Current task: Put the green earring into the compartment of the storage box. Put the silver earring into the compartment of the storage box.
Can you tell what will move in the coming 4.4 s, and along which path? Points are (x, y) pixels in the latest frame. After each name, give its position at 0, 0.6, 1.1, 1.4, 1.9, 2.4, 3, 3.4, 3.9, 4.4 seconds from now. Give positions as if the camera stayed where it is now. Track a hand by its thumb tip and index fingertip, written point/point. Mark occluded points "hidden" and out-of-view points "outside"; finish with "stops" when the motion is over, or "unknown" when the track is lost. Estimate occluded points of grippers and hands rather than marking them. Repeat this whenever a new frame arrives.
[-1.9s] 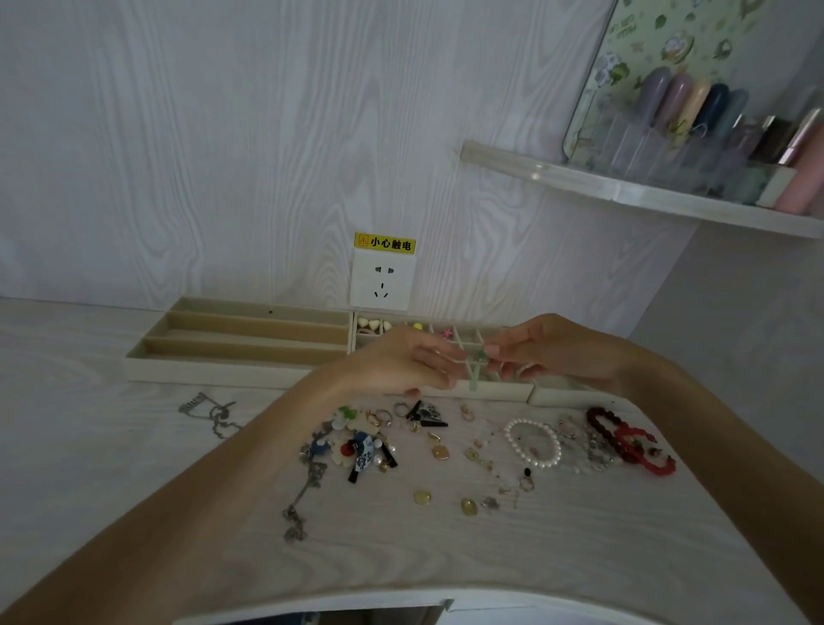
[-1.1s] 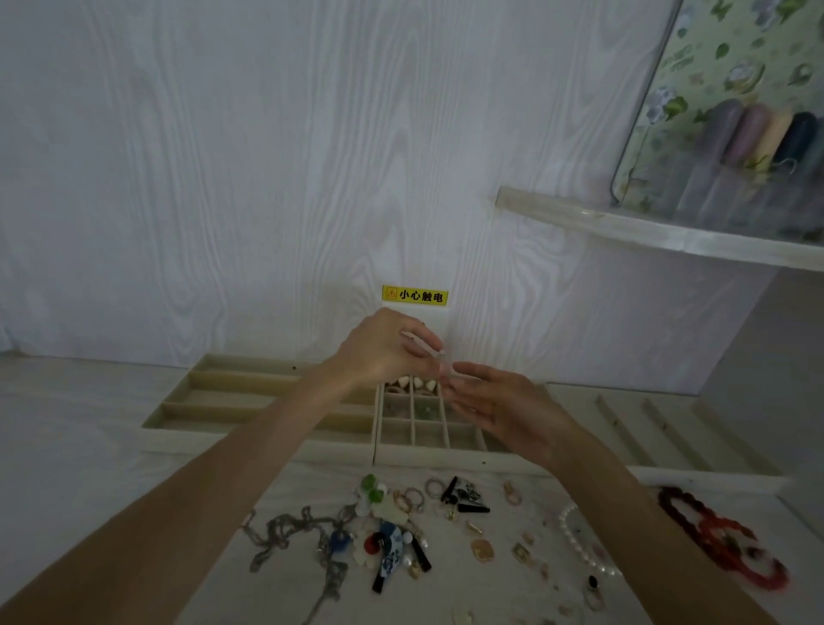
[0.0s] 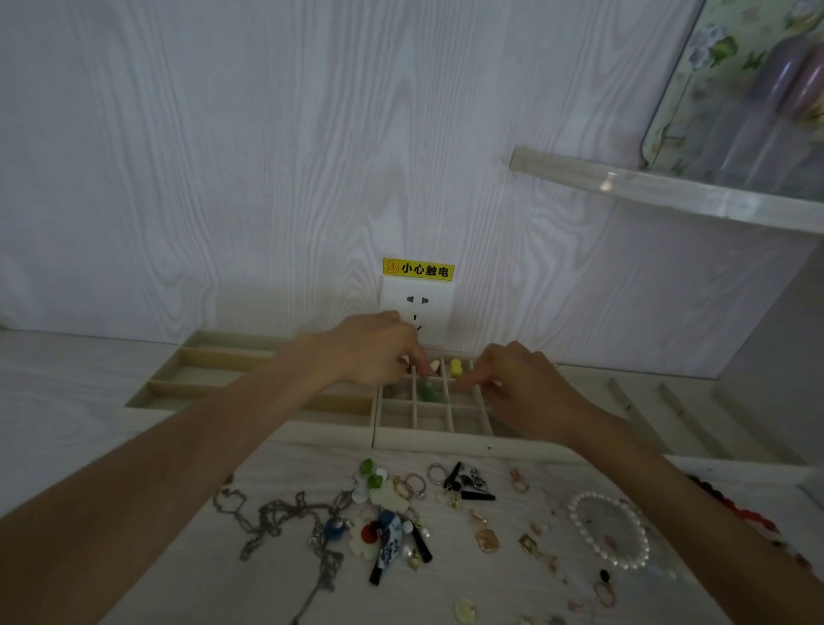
hoop earring with dark stud: (518, 479) (518, 479) (518, 479) (518, 479) (518, 479) (518, 479) (514, 470) (526, 429) (521, 429) (497, 449)
left hand: (401, 361)/(434, 373) (386, 357)/(430, 365) (402, 357)/(434, 364) (402, 362)/(431, 373) (408, 362)/(428, 381) (403, 372)/(423, 377) (472, 471)/(488, 465) (518, 431)/(529, 445) (518, 437)/(517, 434) (502, 445)/(516, 436)
right hand: (485, 379)/(443, 378) (483, 365)/(439, 379) (469, 361)/(425, 373) (445, 367)/(414, 378) (461, 366)/(426, 383) (509, 395)/(489, 396) (514, 464)/(506, 461) (528, 422)/(511, 428) (530, 421)/(520, 412) (500, 437)/(496, 422)

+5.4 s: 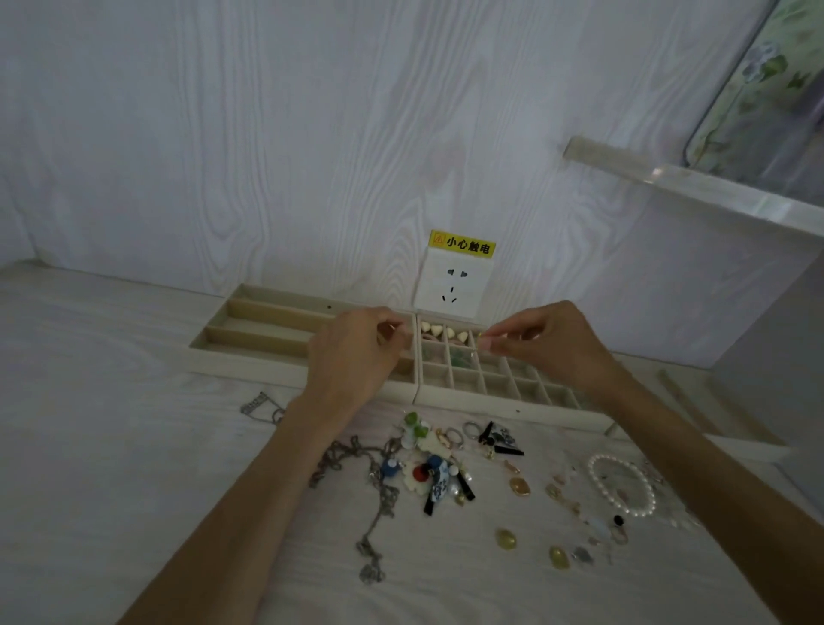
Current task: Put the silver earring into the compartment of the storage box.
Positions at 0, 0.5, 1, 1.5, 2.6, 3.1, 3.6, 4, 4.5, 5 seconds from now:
hoop earring with dark stud: (478, 350) (431, 371) (428, 376) stops
hoop earring with dark stud: (619, 528) (619, 528) (619, 528) (619, 528) (619, 528) (619, 528) (622, 494) (515, 380) (449, 366) (432, 378)
left hand: (407, 320)/(408, 318) (409, 323)/(413, 319) (409, 323)/(414, 321) (412, 324)/(415, 322) (587, 577)/(578, 535) (519, 534)/(532, 485) (565, 482)/(584, 471) (423, 350)/(440, 343) (407, 355)/(418, 351) (402, 353)/(412, 354)
right hand: (478, 341)/(480, 335) (432, 366)/(430, 358) (422, 370)/(420, 366) (437, 354)/(440, 347) (632, 569)/(624, 548) (654, 537)/(635, 520) (625, 495)/(622, 476) (514, 375)/(511, 362) (444, 364)/(441, 357) (431, 377)/(430, 371)

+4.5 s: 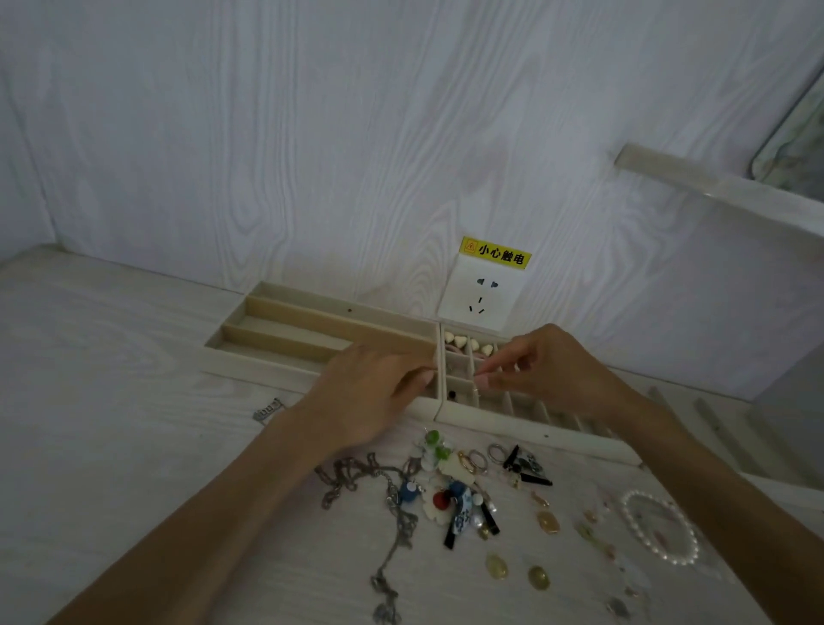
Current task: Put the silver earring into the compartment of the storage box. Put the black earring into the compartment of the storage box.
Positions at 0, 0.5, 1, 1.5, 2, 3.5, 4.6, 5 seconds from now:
hoop earring with dark stud: (478, 385) (458, 396) (459, 397) (460, 398) (469, 400) (462, 396) stops
black and gold square earring: (548, 522) (548, 522) (548, 522) (548, 522) (548, 522) (555, 505) (492, 400) (486, 401)
left hand: (432, 368)/(442, 365) (426, 366)/(436, 367) (426, 367)/(443, 348) (441, 361)/(459, 372) (455, 383)/(464, 389) (550, 510)/(564, 482) (398, 353)/(406, 342) (399, 356)/(410, 344)
right hand: (471, 381)/(469, 374) (456, 394)/(455, 387) (456, 388)/(448, 384) (500, 360)/(472, 377) (486, 379)/(450, 386) (571, 500)/(552, 508) (491, 389)/(491, 388) (482, 390)/(483, 387)

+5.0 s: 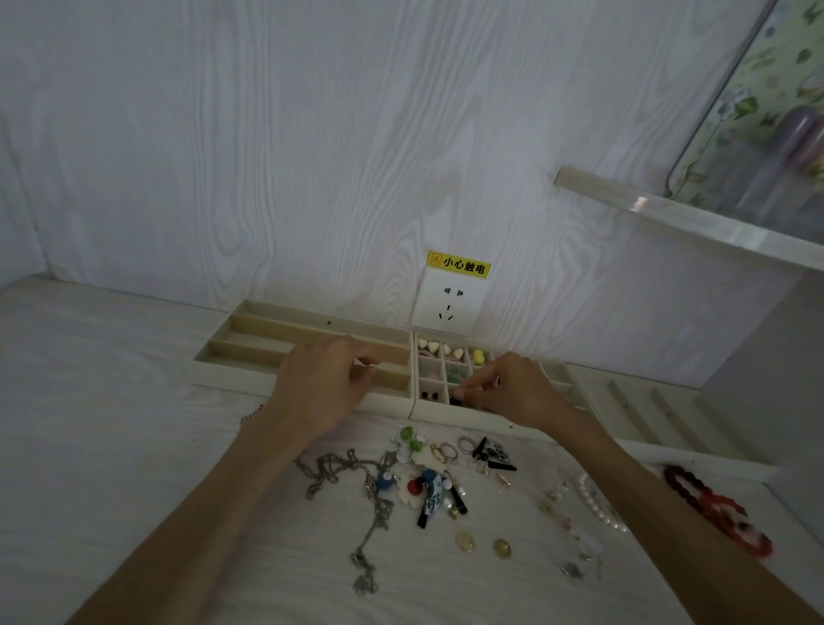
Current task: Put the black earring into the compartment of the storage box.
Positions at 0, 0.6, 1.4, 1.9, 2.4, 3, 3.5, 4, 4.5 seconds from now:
round black and gold earring: (502, 548) (502, 548) (522, 562) (587, 491) (573, 487) (586, 580) (541, 498) hidden hidden
round black and gold earring: (465, 541) (465, 541) (463, 541) (467, 531) (471, 520) (471, 520) (471, 520) (466, 523) (501, 482)
silver chain necklace: (345, 464) (345, 464) (345, 464) (345, 464) (345, 464) (345, 464) (354, 482) (348, 479) (342, 475)
left hand: (374, 361)/(384, 350) (378, 360)/(386, 350) (490, 551)/(498, 528) (487, 526)/(485, 520) (538, 590)/(531, 538) (540, 572)/(534, 548) (396, 466)/(421, 456) (356, 480)/(386, 465) (494, 502)/(491, 492)
right hand: (452, 389)/(454, 386) (508, 362)/(497, 360) (503, 550)/(494, 542) (572, 486)/(564, 490) (571, 475)/(557, 474) (576, 565)/(571, 571) (535, 499)/(532, 485) (455, 524)/(459, 493) (501, 487)/(498, 498)

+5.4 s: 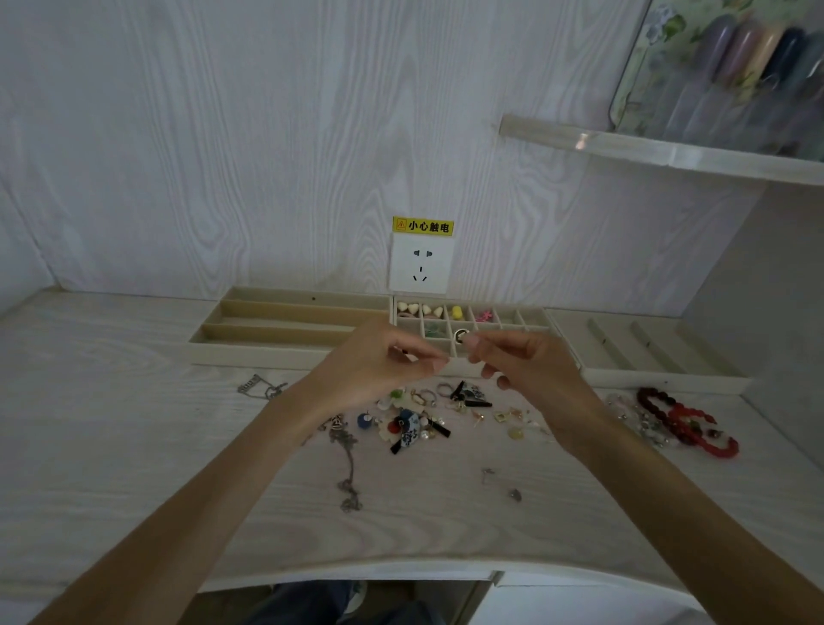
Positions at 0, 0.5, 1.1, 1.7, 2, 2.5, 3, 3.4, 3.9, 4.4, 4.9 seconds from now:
round black and gold earring: (516, 433) (516, 433) (516, 433) (516, 433) (516, 433) (514, 419) (493, 397) (476, 352) stops
round black and gold earring: (462, 336) (488, 310) (463, 352) stops
left hand: (447, 362)/(456, 355) (364, 338)/(368, 329) (364, 339)/(368, 327) (364, 340)/(368, 328) (377, 341)/(384, 327) (433, 377)/(446, 367) (497, 398)/(501, 388) (473, 349)/(476, 334) (428, 309)/(435, 305) (446, 310)/(454, 312) (460, 327)/(474, 344)
right hand: (469, 339)/(464, 335) (491, 308)/(492, 305) (459, 349)/(458, 350) (473, 333)/(472, 339) (518, 424)/(515, 418) (515, 416)/(511, 422) (497, 383)/(483, 400) (478, 345)/(475, 342) (469, 340)/(466, 339) (465, 344)/(462, 343) (494, 316)/(467, 336)

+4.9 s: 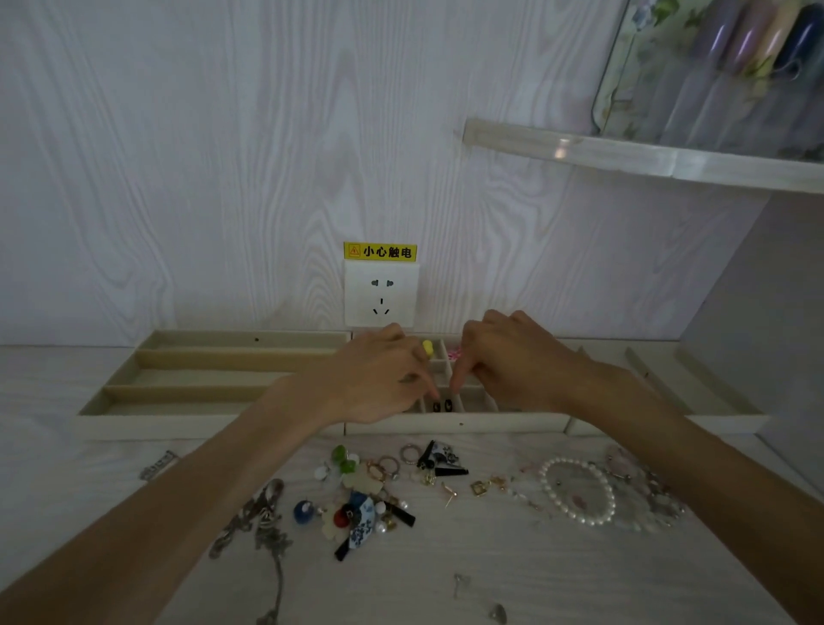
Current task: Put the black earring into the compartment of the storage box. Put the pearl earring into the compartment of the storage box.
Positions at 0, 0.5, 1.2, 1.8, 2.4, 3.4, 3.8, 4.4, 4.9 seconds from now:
patterned bow earring with black ribbon: (363, 521) (363, 521) (363, 521) (363, 521) (363, 521) (363, 521) (363, 521) (367, 524) (333, 505)
left hand: (428, 373)/(447, 392) (437, 384)/(443, 401) (435, 382)/(427, 396) (434, 383)/(431, 398) (437, 376)/(434, 390) (431, 364)/(437, 391) (420, 393)/(447, 402) (373, 510)/(398, 482) (349, 508)/(367, 490)
right hand: (469, 358)/(437, 384) (461, 376)/(429, 399) (467, 365)/(429, 387) (431, 388)/(431, 389) (468, 368)/(435, 387) (490, 343)/(450, 362) (586, 425)/(556, 413) (472, 548)/(450, 518) (462, 545)/(453, 537)

